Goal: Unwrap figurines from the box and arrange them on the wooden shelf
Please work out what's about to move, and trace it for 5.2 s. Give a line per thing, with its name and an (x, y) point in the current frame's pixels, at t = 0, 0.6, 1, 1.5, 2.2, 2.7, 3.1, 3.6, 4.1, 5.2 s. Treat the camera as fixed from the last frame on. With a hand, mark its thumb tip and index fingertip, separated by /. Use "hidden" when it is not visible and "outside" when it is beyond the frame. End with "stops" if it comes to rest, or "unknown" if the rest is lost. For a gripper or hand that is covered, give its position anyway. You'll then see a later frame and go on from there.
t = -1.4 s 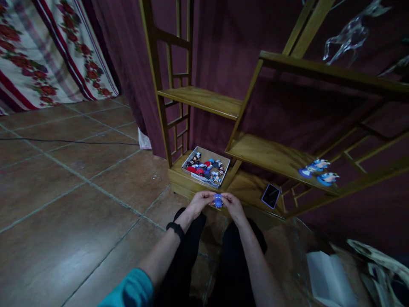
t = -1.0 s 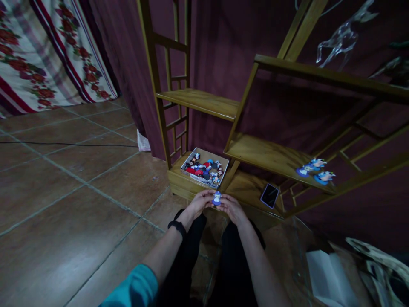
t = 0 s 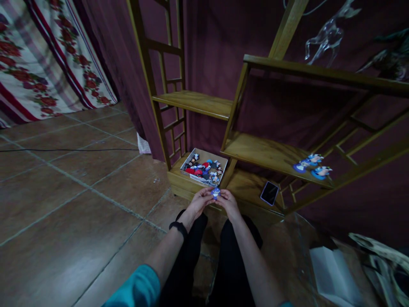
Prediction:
small purple and white figurine: (215, 193) (218, 194) (218, 196) (219, 197) (215, 198) (216, 197) (217, 194) (216, 194) (215, 197) (215, 201)

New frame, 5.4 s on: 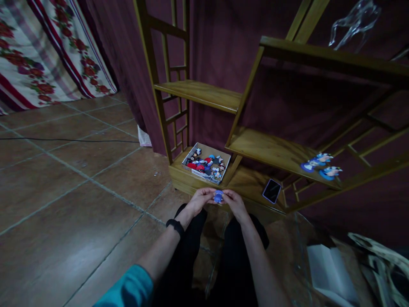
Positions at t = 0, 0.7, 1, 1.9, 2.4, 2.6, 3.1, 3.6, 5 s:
small purple and white figurine: (219, 197) (218, 190) stops

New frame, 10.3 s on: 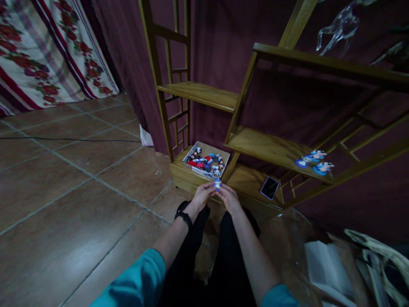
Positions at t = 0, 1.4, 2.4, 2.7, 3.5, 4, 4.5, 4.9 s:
small purple and white figurine: (218, 183) (218, 195) (216, 187) stops

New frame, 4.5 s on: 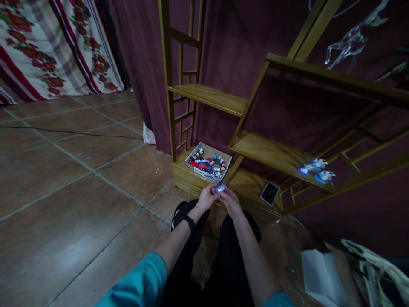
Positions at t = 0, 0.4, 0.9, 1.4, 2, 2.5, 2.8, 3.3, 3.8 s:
small purple and white figurine: (220, 188) (220, 189) (223, 188) (225, 191) (225, 194) (226, 195) (223, 198) (230, 199) (244, 203)
left hand: (221, 196)/(219, 187) (221, 195)/(219, 187) (220, 196)/(223, 187) (219, 197)/(223, 187) (218, 197)/(222, 189) (218, 200)/(222, 191) (221, 205)/(222, 196) (228, 203)/(228, 198) (241, 205)/(241, 201)
right hand: (221, 192)/(222, 189) (221, 191)/(222, 189) (222, 191)/(223, 188) (221, 193)/(223, 187) (220, 196)/(223, 189) (222, 198)/(225, 190) (226, 203)/(226, 198) (236, 203)/(236, 199) (252, 206)/(249, 201)

